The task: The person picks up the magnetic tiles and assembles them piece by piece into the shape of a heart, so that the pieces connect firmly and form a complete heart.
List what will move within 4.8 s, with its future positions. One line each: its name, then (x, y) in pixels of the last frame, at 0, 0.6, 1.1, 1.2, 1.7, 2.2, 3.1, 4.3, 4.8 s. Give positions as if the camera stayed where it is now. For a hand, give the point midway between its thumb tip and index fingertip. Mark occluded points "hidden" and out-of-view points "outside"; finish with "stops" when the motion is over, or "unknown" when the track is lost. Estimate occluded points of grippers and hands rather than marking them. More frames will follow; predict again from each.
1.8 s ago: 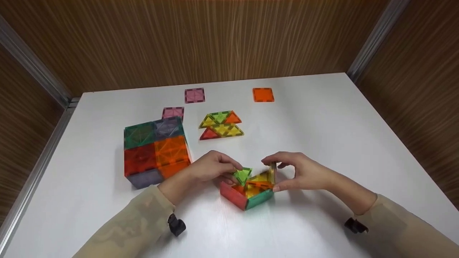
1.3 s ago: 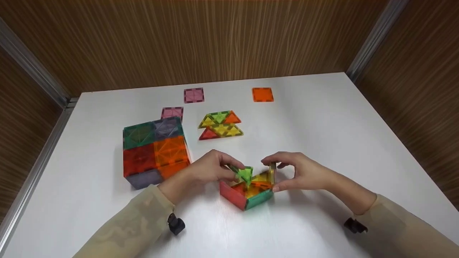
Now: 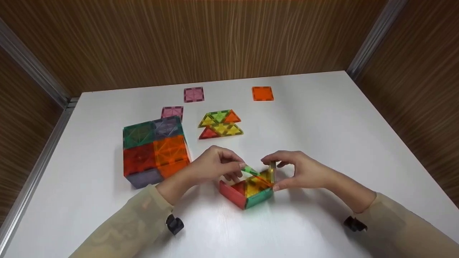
green triangle tile: (250, 171) (250, 166) (248, 168) (244, 170) (243, 176) (242, 179) (246, 175) (229, 160) (228, 161)
orange triangle tile: (263, 181) (263, 180) (263, 180) (262, 181) (263, 182) (261, 183) (264, 179) (244, 162) (244, 162)
left hand: (249, 166) (252, 164) (252, 166) (249, 167) (247, 170) (249, 169) (258, 165) (239, 154) (234, 155)

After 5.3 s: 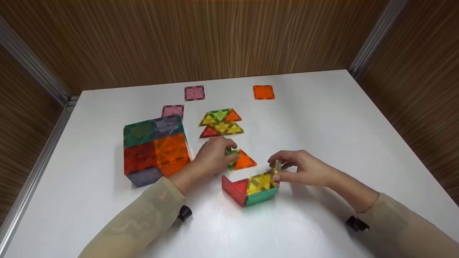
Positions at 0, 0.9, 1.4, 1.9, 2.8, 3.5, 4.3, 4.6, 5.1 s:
yellow triangle tile: (275, 172) (275, 171) (275, 172) (272, 172) (267, 168) (262, 144) (255, 151) stops
left hand: (243, 152) (276, 170) (278, 178) (272, 171) (266, 163) (259, 136) (239, 153) (238, 156) (238, 159)
right hand: (274, 169) (281, 167) (281, 169) (281, 168) (278, 164) (270, 139) (264, 144) (263, 146) (263, 149)

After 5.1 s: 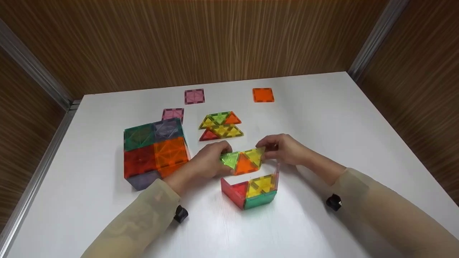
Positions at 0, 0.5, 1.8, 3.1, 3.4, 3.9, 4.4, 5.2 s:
green triangle tile: (230, 160) (230, 161) (233, 155) (238, 176) (239, 179) (239, 181) stops
orange triangle tile: (245, 165) (246, 166) (248, 161) (256, 182) stops
yellow triangle tile: (255, 156) (256, 157) (261, 153) (267, 169) (268, 172) stops
left hand: (238, 161) (238, 160) (238, 150) (241, 166) (241, 169) (241, 171) (237, 177) (232, 176)
right hand: (263, 152) (263, 154) (269, 145) (274, 158) (273, 160) (273, 162) (277, 168) (277, 167)

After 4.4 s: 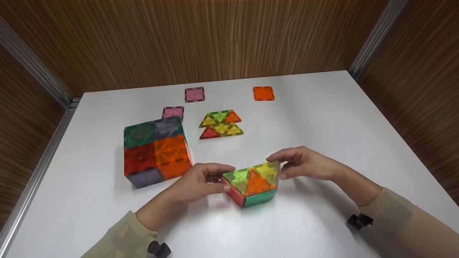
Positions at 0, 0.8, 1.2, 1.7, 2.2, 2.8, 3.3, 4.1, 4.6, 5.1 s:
green triangle tile: (237, 179) (237, 180) (235, 183) (203, 192) (170, 194) (146, 187) (142, 181) (141, 176) (139, 168) (137, 165)
orange triangle tile: (256, 183) (256, 183) (254, 186) (223, 195) (190, 197) (165, 190) (161, 184) (159, 179) (156, 171) (153, 169)
yellow triangle tile: (268, 171) (267, 171) (265, 173) (234, 181) (204, 184) (178, 177) (174, 171) (173, 166) (170, 161) (169, 159)
half-hexagon tile base with red, green and pink walls: (250, 197) (250, 198) (248, 200) (218, 209) (188, 212) (167, 205) (163, 198) (161, 193) (158, 186) (155, 182)
multicolored box of square tiles: (156, 148) (156, 148) (156, 148) (156, 148) (156, 148) (156, 148) (156, 148) (155, 140) (154, 133) (153, 131)
left hand: (236, 175) (232, 174) (229, 178) (197, 186) (164, 188) (139, 182) (134, 178) (135, 170) (133, 162) (130, 160)
right hand: (277, 167) (277, 166) (273, 167) (245, 176) (215, 178) (193, 170) (188, 167) (187, 161) (185, 156) (183, 154)

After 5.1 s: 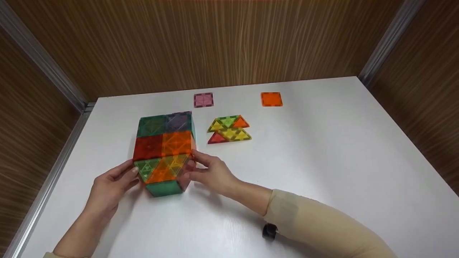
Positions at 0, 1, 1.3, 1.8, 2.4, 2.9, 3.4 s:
green triangle tile: (146, 168) (134, 169) stops
orange triangle tile: (162, 172) (144, 176) stops
yellow triangle tile: (177, 163) (162, 169) stops
half-hexagon tile base with red, green and pink walls: (164, 186) (152, 188) (151, 189) (148, 191) stops
red and yellow tile trapezoid: (229, 135) (229, 135) (229, 135) (229, 135) (230, 136) (233, 136) (240, 148)
left hand: (140, 163) (129, 161) (127, 156) (184, 121) (222, 124) (227, 131) (234, 144)
right hand: (191, 159) (180, 168) (189, 162) (244, 123) (247, 126) (248, 133) (255, 145)

